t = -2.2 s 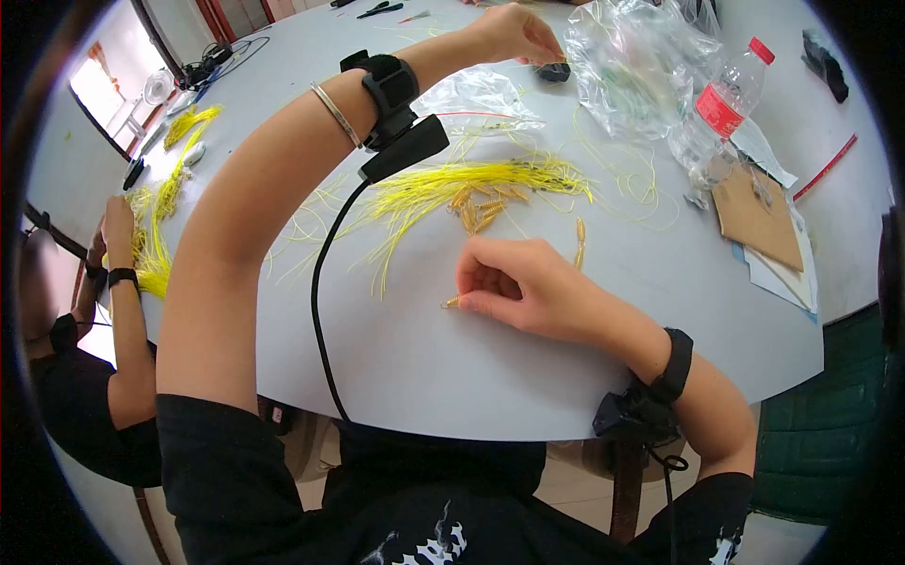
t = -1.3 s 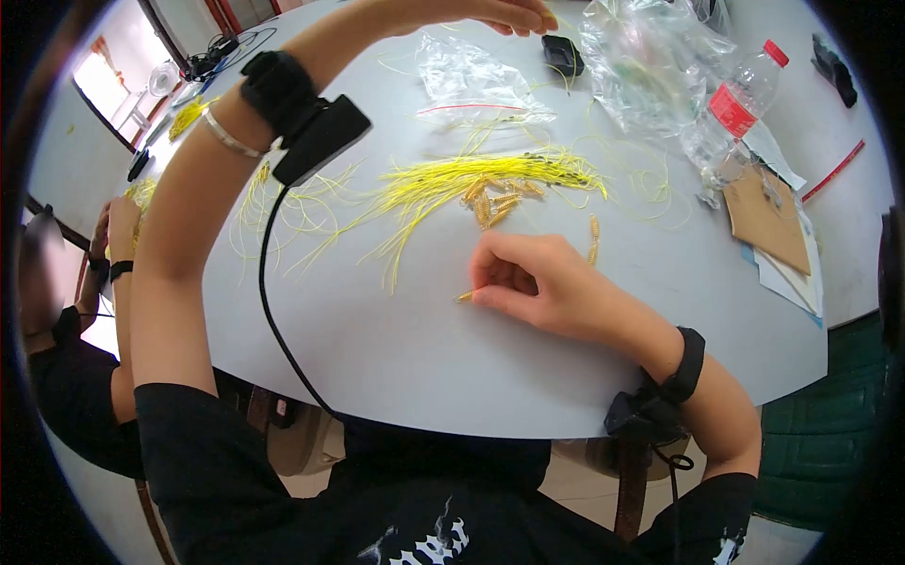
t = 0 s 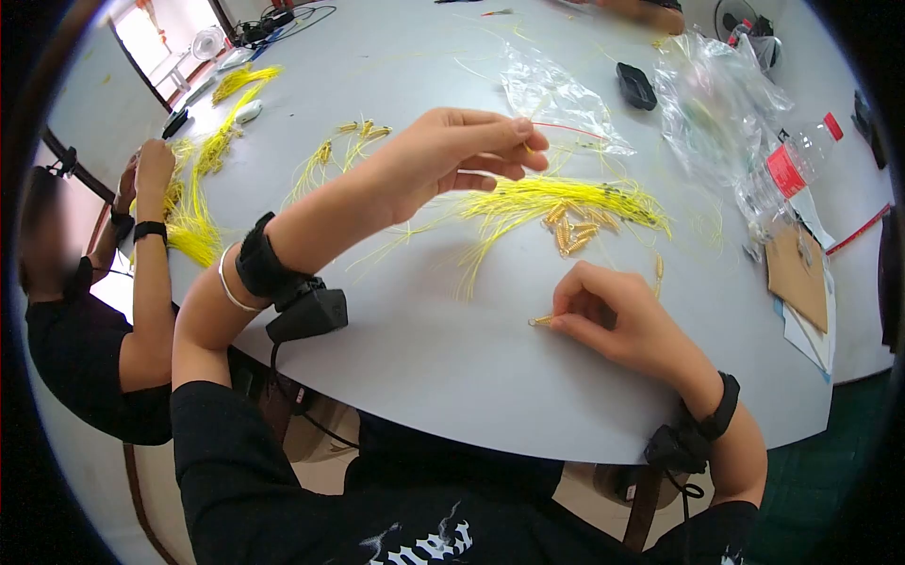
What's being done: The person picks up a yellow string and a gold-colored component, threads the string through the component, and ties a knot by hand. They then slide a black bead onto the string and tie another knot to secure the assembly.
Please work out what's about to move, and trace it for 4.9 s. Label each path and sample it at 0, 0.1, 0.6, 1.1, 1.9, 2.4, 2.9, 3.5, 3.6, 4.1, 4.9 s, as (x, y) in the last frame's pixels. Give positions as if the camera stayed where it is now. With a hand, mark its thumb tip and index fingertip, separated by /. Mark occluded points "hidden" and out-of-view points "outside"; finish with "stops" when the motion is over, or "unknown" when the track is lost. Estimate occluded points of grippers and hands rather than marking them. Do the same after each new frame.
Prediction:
yellow string with gold component attached: (530, 150) (516, 169) (479, 166) (471, 149) (354, 159) hidden hidden hidden hidden hidden hidden
small gold component: (542, 322) (541, 321) (539, 322) (538, 323) (538, 325) (557, 293) (554, 305) (555, 305) (554, 304) (563, 267) (561, 247)
yellow string: hidden hidden hidden hidden hidden hidden hidden hidden (639, 209) (585, 263) (591, 233)
left hand: (525, 123)/(536, 148) (503, 136)/(516, 159) (454, 139)/(472, 155) (441, 125)/(462, 137) (311, 49)/(351, 54) (547, 297)/(553, 270) (553, 314)/(554, 293) (551, 322)/(559, 300) (550, 320)/(562, 295) (557, 279)/(565, 264) (547, 252)/(561, 224)
right hand: (559, 324)/(571, 313) (558, 325)/(570, 314) (559, 326)/(566, 314) (558, 325)/(565, 314) (558, 325)/(565, 313) (565, 300)/(571, 281) (617, 234)/(618, 235) (643, 220)/(649, 215) (650, 210)/(655, 206) (601, 267)/(600, 261) (608, 256)/(610, 248)

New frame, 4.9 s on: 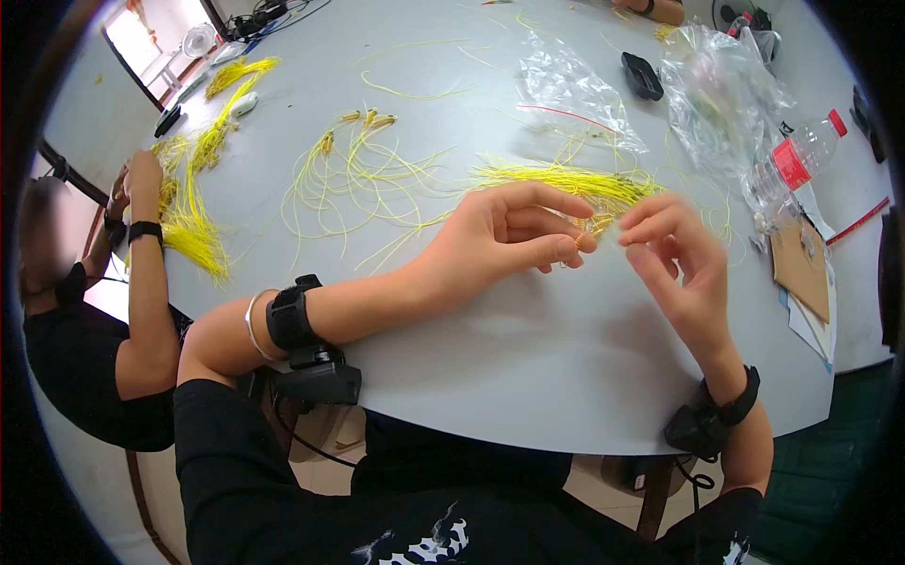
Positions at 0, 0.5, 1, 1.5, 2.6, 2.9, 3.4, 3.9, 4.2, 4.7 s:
small gold component: (584, 240) (581, 244) (582, 248) (586, 275) (586, 266) (585, 262) (583, 255) (582, 243) (583, 247) (583, 253)
yellow string: (614, 226) (604, 255) (602, 256) (594, 264) (596, 269) (595, 267) (603, 239) (606, 243) (598, 253) (598, 257)
left hand: (572, 245)/(582, 216) (573, 254)/(581, 226) (573, 261)/(581, 225) (577, 294)/(587, 246) (574, 267)/(581, 220) (575, 262)/(581, 214) (574, 269)/(581, 215) (577, 253)/(578, 209) (580, 256)/(581, 219) (579, 263)/(580, 223)
right hand: (631, 249)/(633, 241) (615, 270)/(621, 267) (615, 268)/(619, 265) (600, 280)/(606, 275) (609, 283)/(613, 276) (611, 282)/(614, 274) (610, 265)/(618, 260) (619, 263)/(626, 259) (611, 271)/(616, 268) (607, 274)/(619, 273)

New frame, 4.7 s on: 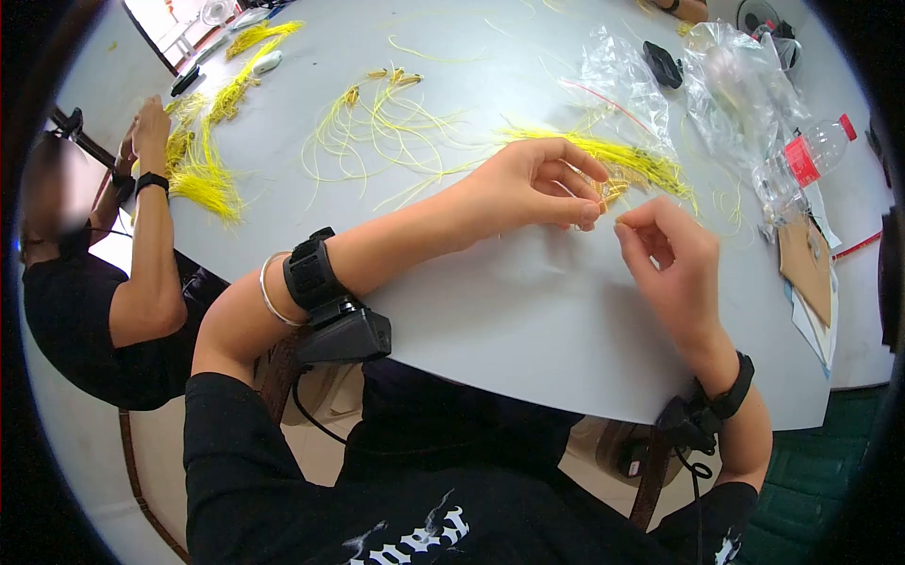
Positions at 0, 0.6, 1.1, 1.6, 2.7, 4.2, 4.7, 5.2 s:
small gold component: (601, 206) (606, 226) (599, 231) (604, 236) (612, 240) (613, 236) (629, 228) (634, 226)
yellow string: (615, 212) (612, 219) (612, 221) (616, 209) (620, 211) (633, 185) (650, 216) (650, 217)
left hand: (597, 213)/(599, 180) (606, 235)/(611, 189) (605, 229)/(609, 200) (610, 206)/(612, 184) (609, 224)/(613, 182) (625, 219)/(641, 175) (622, 237)/(631, 224) (625, 233)/(628, 225)
right hand: (622, 230)/(634, 230) (620, 232)/(631, 229) (619, 235)/(627, 227) (621, 220)/(618, 225) (624, 229)/(629, 235) (625, 245)/(625, 241) (668, 216)/(668, 214) (665, 215)/(665, 216)

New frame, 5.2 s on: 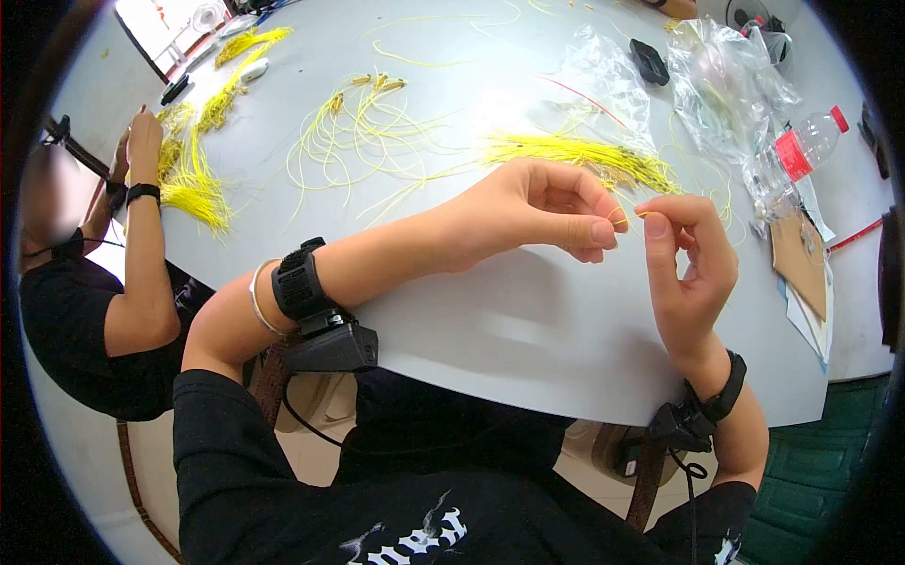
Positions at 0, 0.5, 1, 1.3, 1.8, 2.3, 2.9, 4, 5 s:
small gold component: (617, 226) (581, 246) (595, 254) (597, 221) (591, 221) hidden hidden (556, 252) hidden
yellow string: (633, 216) (598, 228) (617, 226) (636, 218) (587, 200) (649, 196) (651, 199) (635, 239) (646, 253)
left hand: (607, 234)/(611, 226) (596, 235)/(595, 229) (602, 241)/(594, 233) (593, 209)/(586, 207) (594, 209)/(595, 197) (603, 228)/(605, 215) (605, 270)/(603, 255) (591, 241)/(590, 235) (606, 243)/(604, 237)
right hand: (650, 214)/(649, 215) (608, 227)/(602, 221) (621, 225)/(612, 228) (705, 236)/(690, 245) (668, 191)/(644, 205) (743, 186)/(719, 203) (726, 189)/(700, 200) (604, 241)/(595, 231) (605, 235)/(597, 236)

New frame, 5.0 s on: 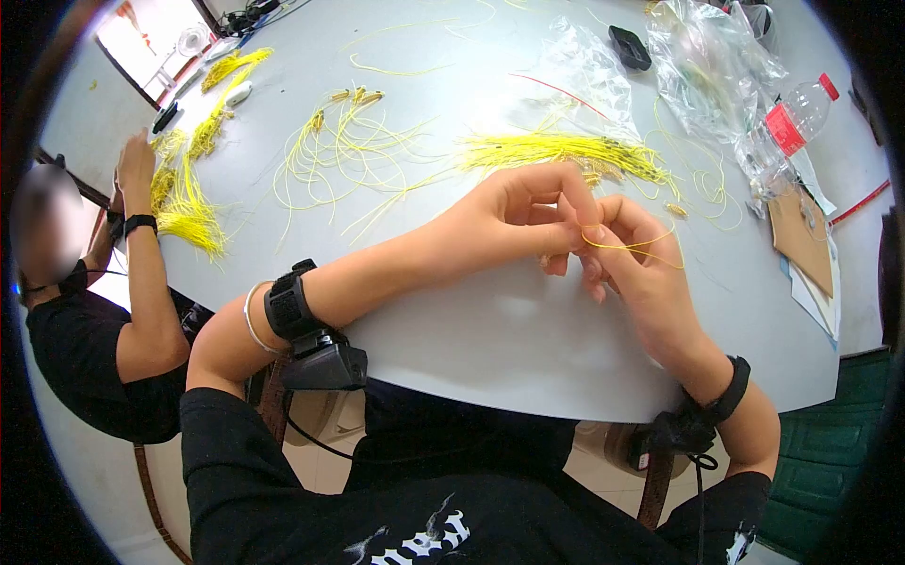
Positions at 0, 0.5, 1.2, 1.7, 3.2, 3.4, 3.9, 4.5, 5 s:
yellow string: (629, 246) (629, 232) (612, 294) (573, 331) (625, 233) (612, 244) (602, 190) (617, 192) (620, 203)
left hand: (585, 239)/(583, 234) (576, 213)/(576, 212) (573, 229)/(572, 227) (577, 223)/(576, 224) (573, 220)/(570, 218) (572, 222)/(572, 216) (565, 215)/(564, 214) (566, 213)/(565, 212) (575, 225)/(585, 194)
right hand: (586, 230)/(579, 232) (602, 209)/(596, 204) (593, 223)/(588, 219) (592, 223)/(590, 213) (601, 205)/(595, 193) (650, 162)/(635, 161) (647, 155)/(630, 165) (685, 128)/(673, 112) (632, 191)/(626, 219)

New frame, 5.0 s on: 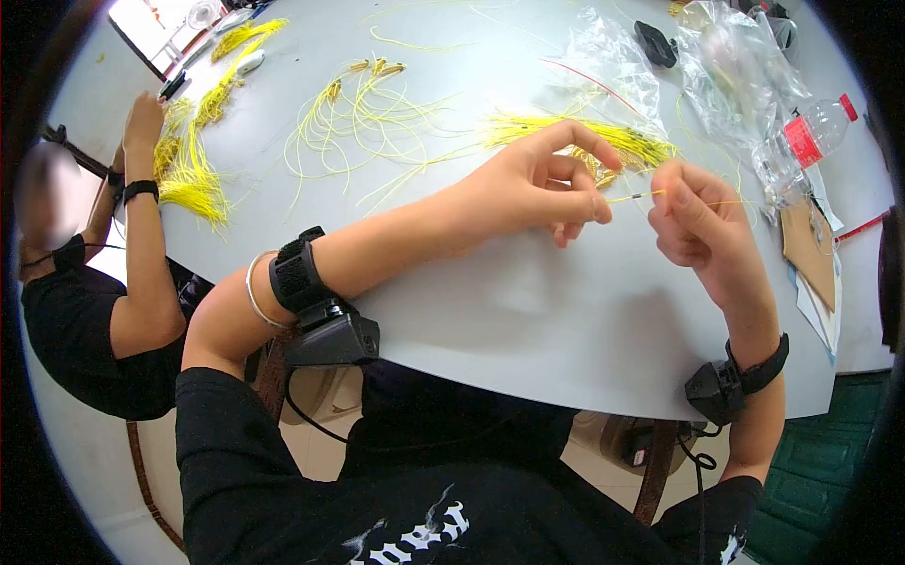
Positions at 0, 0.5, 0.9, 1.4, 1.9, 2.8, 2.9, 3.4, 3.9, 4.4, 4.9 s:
small gold component: hidden (618, 223) (618, 214) (617, 204) (614, 193) (608, 173) (605, 177) (598, 199) (610, 189) hidden hidden
yellow string: (655, 194) (675, 224) (666, 190) (659, 208) (637, 167) (651, 160) (656, 156) (636, 191) (635, 187) (624, 217) (610, 207)
small black bead: (636, 196) hidden hidden hidden hidden hidden hidden (624, 195) (622, 206) (620, 217) (606, 203)
left hand: (610, 212)/(618, 182) (617, 205)/(600, 224) (606, 172)/(596, 220) (592, 209)/(623, 216) (610, 199)/(596, 225) (603, 187)/(604, 184) (604, 192)/(601, 175) (616, 225)/(595, 194) (608, 206)/(583, 190) (610, 219)/(602, 210) (612, 206)/(596, 211)
right hand: (668, 183)/(658, 211) (634, 215)/(620, 228) (645, 185)/(624, 157) (648, 187)/(653, 182) (654, 166)/(612, 183) (684, 156)/(674, 171) (724, 139)/(698, 138) (636, 199)/(629, 189) (654, 183)/(665, 202) (629, 202)/(624, 233) (622, 217)/(627, 213)

